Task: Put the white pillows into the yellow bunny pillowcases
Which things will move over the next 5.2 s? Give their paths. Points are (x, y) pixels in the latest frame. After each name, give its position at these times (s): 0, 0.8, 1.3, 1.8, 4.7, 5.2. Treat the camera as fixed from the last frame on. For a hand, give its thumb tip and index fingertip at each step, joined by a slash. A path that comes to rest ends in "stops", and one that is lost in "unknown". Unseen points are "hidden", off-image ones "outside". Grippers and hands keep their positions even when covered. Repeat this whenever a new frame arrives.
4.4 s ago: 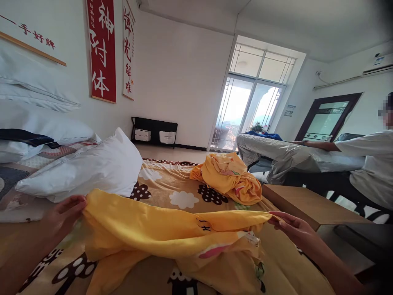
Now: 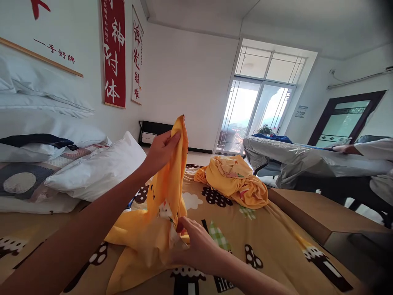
yellow bunny pillowcase: (161, 209) (156, 209) (159, 212) (169, 209) (180, 204) (184, 202)
left hand: (184, 132)/(180, 145) (152, 138)/(153, 144) (157, 134)/(162, 139) (135, 137)/(140, 140) (129, 132)/(122, 147) (129, 136)/(125, 149)
right hand: (169, 260)/(172, 231) (196, 251)/(202, 255) (180, 236)/(175, 222) (223, 188)/(223, 191) (239, 215)/(247, 206) (258, 191)/(277, 199)

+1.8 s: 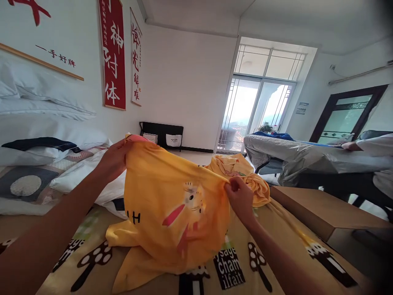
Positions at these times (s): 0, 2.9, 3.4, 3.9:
yellow bunny pillowcase: (172, 209) (183, 203) (187, 201) (194, 220)
left hand: (137, 139)/(142, 141) (132, 134)/(125, 148) (132, 138)/(128, 151) (180, 162)/(177, 172)
right hand: (225, 187)/(225, 190) (241, 213)/(249, 204) (260, 190)/(279, 197) (273, 199)/(286, 210)

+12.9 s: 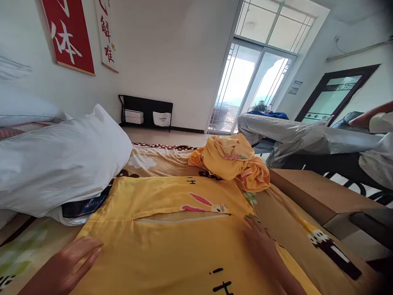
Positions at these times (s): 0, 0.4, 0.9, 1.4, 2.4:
right hand: (244, 230)/(242, 218) (180, 196)/(177, 188) (224, 185)/(223, 182) (179, 188)/(178, 181) (215, 189)/(216, 183)

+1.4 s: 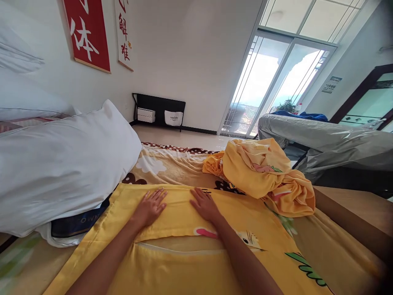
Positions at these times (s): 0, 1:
left hand: (166, 204)/(168, 192) (145, 200)/(148, 189)
right hand: (192, 201)/(191, 191) (237, 206)/(237, 197)

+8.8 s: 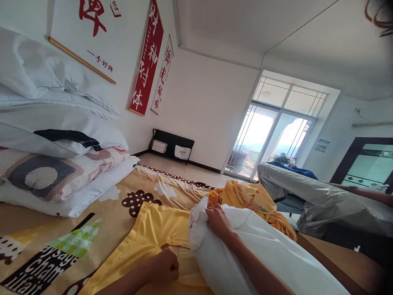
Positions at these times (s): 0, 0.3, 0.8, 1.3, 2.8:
yellow bunny pillowcase: (157, 244) (153, 242) (150, 255) (148, 253) (165, 236)
white pillow: (261, 256) (253, 256) (258, 262) (262, 269) (255, 259)
left hand: (174, 275)/(168, 274) (176, 269)/(174, 274) (178, 239)/(185, 225) (183, 289)/(181, 286) (191, 258)/(186, 260)
right hand: (212, 219)/(206, 221) (203, 241)/(197, 240) (193, 255)/(190, 255) (185, 231)/(184, 233) (213, 233)/(210, 219)

